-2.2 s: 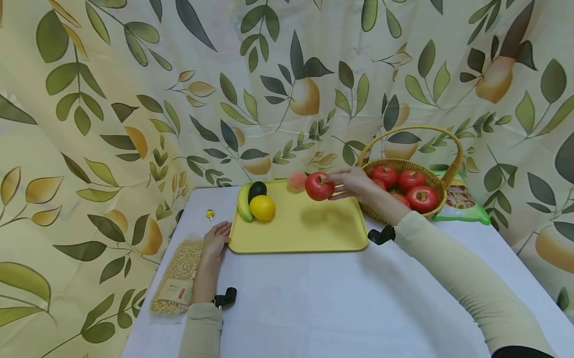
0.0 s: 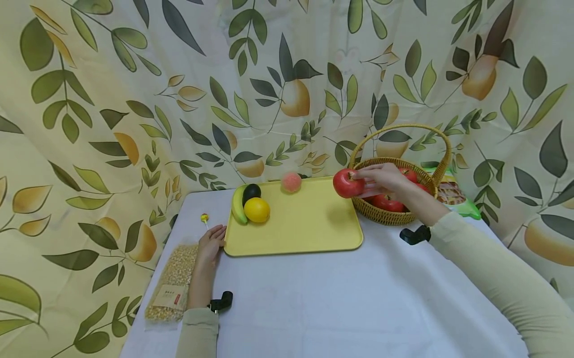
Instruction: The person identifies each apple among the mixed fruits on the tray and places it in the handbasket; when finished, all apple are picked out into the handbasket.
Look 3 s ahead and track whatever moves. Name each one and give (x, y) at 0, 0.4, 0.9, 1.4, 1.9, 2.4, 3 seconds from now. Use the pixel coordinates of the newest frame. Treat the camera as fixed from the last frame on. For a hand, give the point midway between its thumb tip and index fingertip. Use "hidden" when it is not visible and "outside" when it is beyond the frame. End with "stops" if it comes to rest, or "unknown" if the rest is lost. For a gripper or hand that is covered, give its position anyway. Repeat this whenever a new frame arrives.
red apple: (348, 183) (354, 182) (368, 181) (379, 177) (385, 177) (388, 179) (391, 178)
right hand: (364, 174) (371, 174) (386, 170) (397, 169) (404, 168) (408, 169) (410, 172)

